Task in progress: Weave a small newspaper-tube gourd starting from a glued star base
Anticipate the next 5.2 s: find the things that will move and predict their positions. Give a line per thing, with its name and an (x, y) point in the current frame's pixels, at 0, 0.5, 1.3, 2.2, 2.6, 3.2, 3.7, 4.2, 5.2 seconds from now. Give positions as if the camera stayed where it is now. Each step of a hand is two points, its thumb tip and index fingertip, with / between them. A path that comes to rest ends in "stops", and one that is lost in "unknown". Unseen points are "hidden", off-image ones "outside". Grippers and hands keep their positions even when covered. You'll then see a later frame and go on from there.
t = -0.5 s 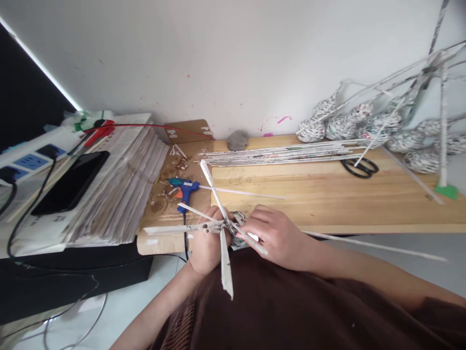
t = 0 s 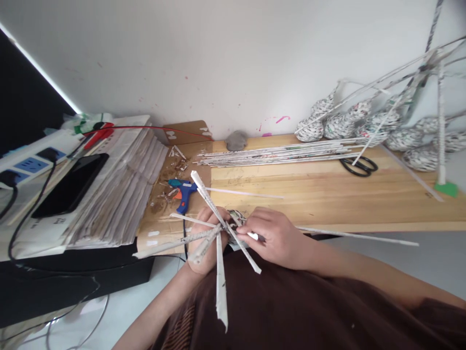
left hand: (225, 224)/(230, 221) (222, 219)/(229, 216) (223, 217)/(227, 213) (225, 219)/(230, 218) (224, 219)/(231, 217) (225, 219)/(230, 218) (229, 223)/(230, 224) (238, 223)/(233, 216) (227, 225)/(235, 218)
right hand: (240, 235)/(243, 236) (244, 225)/(241, 225) (242, 224)/(246, 226) (241, 215)/(242, 216) (243, 221)/(240, 217) (244, 228)/(233, 217) (243, 229)/(230, 220) (239, 234)/(228, 223) (240, 229)/(231, 227)

